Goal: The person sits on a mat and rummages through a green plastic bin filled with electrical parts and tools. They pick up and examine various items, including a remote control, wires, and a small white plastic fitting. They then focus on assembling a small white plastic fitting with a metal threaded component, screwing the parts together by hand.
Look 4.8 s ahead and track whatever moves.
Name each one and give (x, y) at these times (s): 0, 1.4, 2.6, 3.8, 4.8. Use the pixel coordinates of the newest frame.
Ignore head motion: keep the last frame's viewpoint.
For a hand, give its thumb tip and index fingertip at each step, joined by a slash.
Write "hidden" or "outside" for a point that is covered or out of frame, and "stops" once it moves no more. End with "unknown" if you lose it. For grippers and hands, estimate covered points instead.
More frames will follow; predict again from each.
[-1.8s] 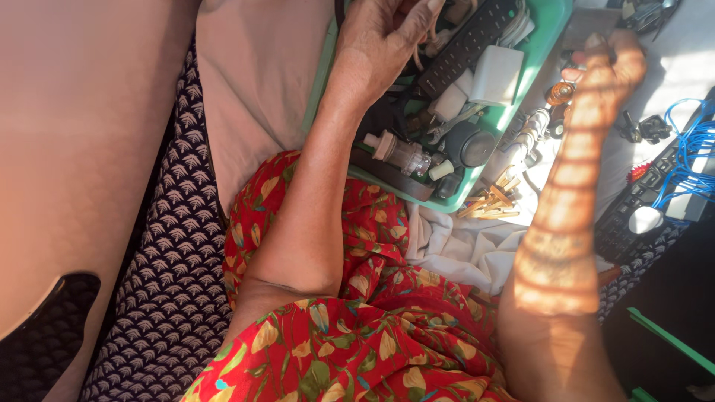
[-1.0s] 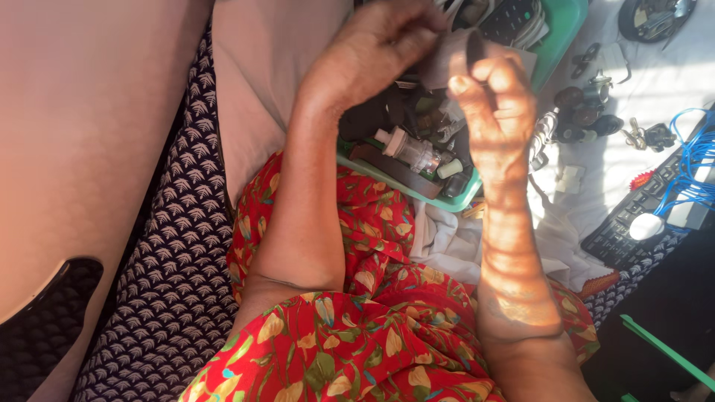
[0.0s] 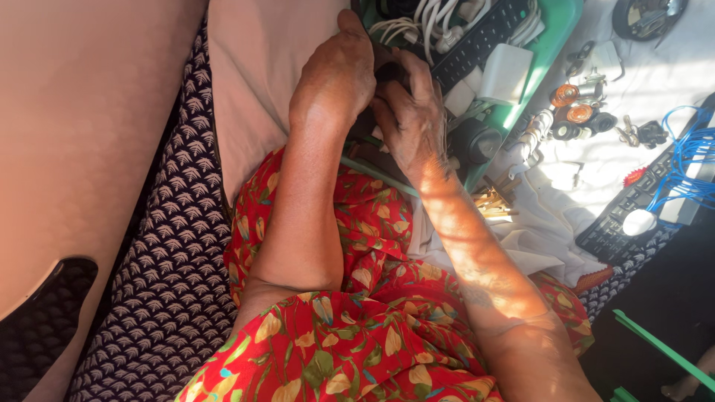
brown wooden cup: (385, 69) (370, 81) stops
black connector with cream end: hidden hidden (573, 158) (579, 169) (578, 174)
left hand: (357, 61)/(346, 40) (518, 80)/(518, 67) (563, 154)/(563, 147) (591, 168)/(581, 147) (580, 193)/(590, 161)
right hand: (375, 100)/(381, 89) (544, 140)/(548, 122) (561, 171)/(575, 150) (572, 173)/(579, 160) (589, 174)/(565, 167)

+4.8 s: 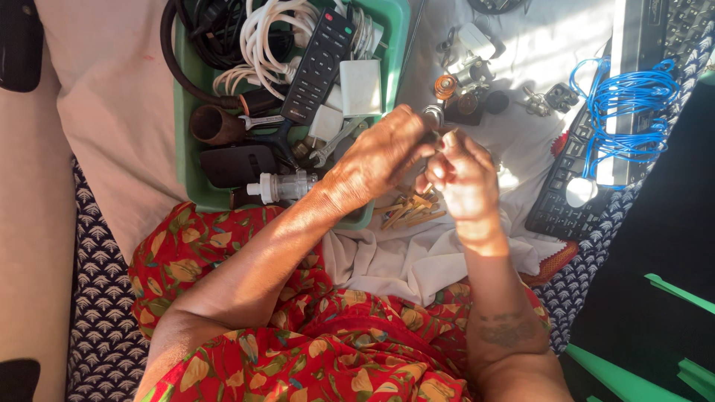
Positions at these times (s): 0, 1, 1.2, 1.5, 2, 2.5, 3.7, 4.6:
black connector with cream end: (436, 143) (424, 146) (428, 141) (427, 146) (424, 141) (422, 139) hidden (242, 127)
left hand: (430, 162)/(429, 128) (415, 126)/(404, 136) (424, 144)/(415, 128) (425, 157)/(427, 128) (413, 127)/(417, 134) (428, 159)/(429, 140) (284, 129)/(287, 111) (401, 157)/(417, 138)
right hand: (454, 138)/(435, 138) (424, 149)/(433, 137) (435, 140)/(426, 146) (442, 142)/(426, 144) (423, 147)/(433, 130) (462, 127)/(436, 131) (487, 118)/(483, 120) (441, 115)/(437, 97)

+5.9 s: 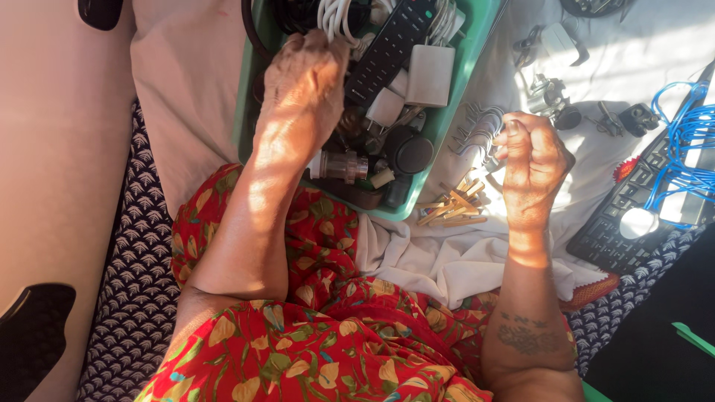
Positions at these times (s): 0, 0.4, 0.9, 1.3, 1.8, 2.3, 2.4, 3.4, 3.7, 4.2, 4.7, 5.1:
round brown wooden knob: (540, 109) (540, 109) (540, 109) (540, 109) (540, 109) (540, 109) (540, 109) (540, 109) (523, 166) (530, 139) (483, 148) hidden
dark brown rectangular plate: (540, 124) (540, 124) (540, 124) (525, 132) (501, 133) (484, 140) (488, 144) (383, 141) (359, 140) stops
black remote control: (390, 49) (390, 49) (390, 49) (390, 49) (390, 49) (390, 49) (390, 49) (390, 49) (407, 54) (412, 43) (415, 60) (415, 60)
left hand: (327, 78)/(332, 59) (319, 81)/(319, 72) (358, 71)/(357, 67) (446, 120)/(440, 110) (471, 150)/(487, 104) (477, 137)/(462, 134) (482, 154)/(471, 135) (345, 119)/(336, 108) (332, 101)/(337, 97) (388, 92)/(379, 83) (485, 158)/(473, 128) (380, 113)/(373, 84)
right hand: (516, 123)/(507, 121) (653, 125)/(638, 130) (547, 150)/(554, 139) (516, 152)/(540, 132) (523, 142)/(506, 134) (485, 137)/(489, 124) (517, 127)/(496, 129) (571, 145)/(573, 136) (516, 170)/(529, 158) (539, 147)/(529, 127) (471, 164)/(483, 144) (528, 147)/(533, 139)

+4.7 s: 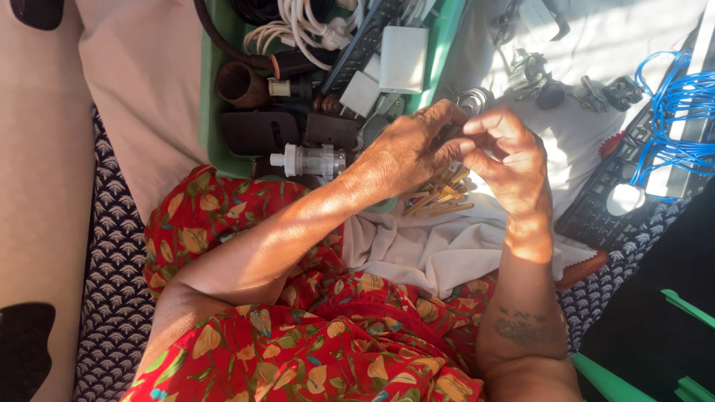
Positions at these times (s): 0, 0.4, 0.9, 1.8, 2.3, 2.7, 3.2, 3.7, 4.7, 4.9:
round brown wooden knob: (467, 134) hidden hidden (311, 135) stops
white plastic threaded fitting: (519, 176) (519, 176) (505, 164) (481, 144) (491, 145) (492, 154) (478, 148) (506, 135) (531, 127) (522, 115)
white plastic cap nut: hidden hidden hidden hidden hidden hidden (434, 145) (435, 140) (444, 119) (444, 111)
left hand: (470, 144)/(456, 112) (356, 102)/(346, 72) (398, 96)/(391, 78) (464, 168)/(474, 122) (479, 171)/(466, 130) (464, 147)/(458, 135) (440, 117)/(449, 145) (442, 95)/(450, 139) (440, 95)/(470, 101) (450, 120)/(468, 96)
right hand: (457, 150)/(468, 128) (515, 128)/(520, 119) (496, 181)/(509, 160) (471, 170)/(481, 134) (511, 128)/(482, 137) (499, 143)/(485, 143) (453, 154)/(468, 136) (514, 145)/(502, 114) (564, 122)/(530, 107) (549, 120)/(521, 93)

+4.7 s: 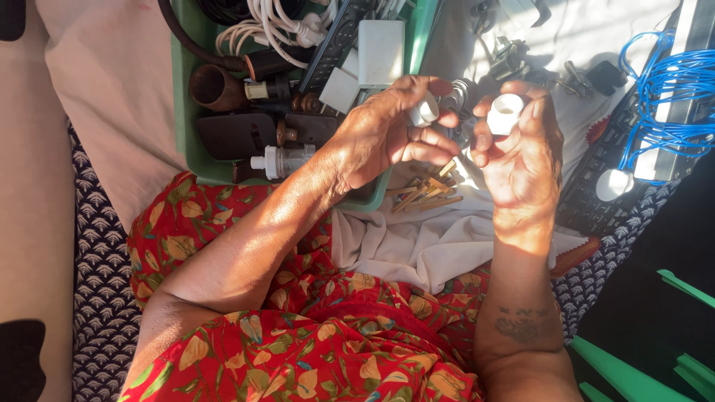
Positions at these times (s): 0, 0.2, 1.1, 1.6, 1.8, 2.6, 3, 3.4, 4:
white plastic threaded fitting: (505, 114) (496, 102) (480, 109) (472, 122) (472, 123) (453, 136) (452, 134) (466, 128) (470, 132)
white plastic cap nut: (423, 109) (424, 102) (446, 108) (448, 118) (449, 119) (430, 136) (429, 132) (442, 123) (449, 127)
left hand: (417, 85)/(450, 90) (429, 111)/(448, 85) (441, 115)/(454, 85) (439, 111)/(455, 106) (440, 113)/(456, 108) (430, 104)/(424, 151) (431, 100)/(428, 138) (438, 121)/(444, 117) (446, 150)/(457, 118)
right hand: (545, 107)/(510, 94) (530, 106)/(501, 80) (488, 127)/(498, 97) (464, 138)/(488, 115) (464, 138)/(487, 118) (457, 147)/(464, 135) (459, 150)/(464, 127) (460, 139)/(481, 114) (482, 128)/(478, 123)

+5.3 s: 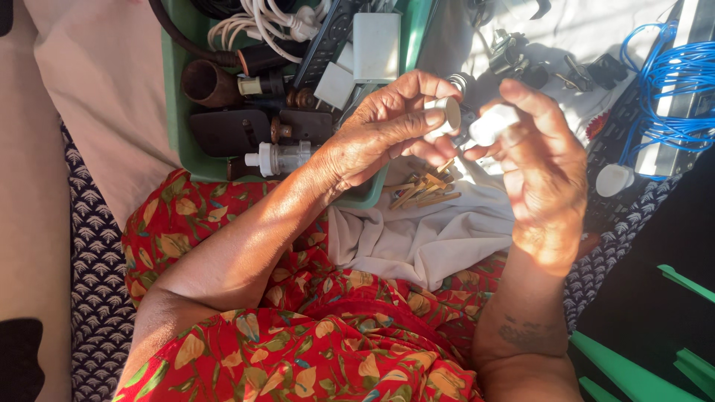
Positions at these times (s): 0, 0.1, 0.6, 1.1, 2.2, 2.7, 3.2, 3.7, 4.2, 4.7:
white plastic threaded fitting: (493, 124) (497, 131) (436, 172) (442, 183) hidden hidden (462, 291) (468, 359) (465, 319) hidden
left hand: (435, 116)/(455, 99) (435, 105)/(455, 109) (443, 133)/(453, 148) (438, 149)/(438, 136) (489, 299)/(468, 274) (457, 252)/(448, 218) (433, 244)/(434, 209) (461, 333)/(448, 293) (453, 314)/(436, 284) (458, 233)/(438, 208)
right hand: (504, 135)/(505, 99) (503, 136)/(504, 109) (439, 187)/(439, 161) (433, 200)/(444, 172) (472, 270)/(481, 258) (489, 311)/(483, 290) (476, 357)/(481, 309) (460, 385)/(482, 361) (514, 342)/(462, 340) (498, 243)/(478, 233)

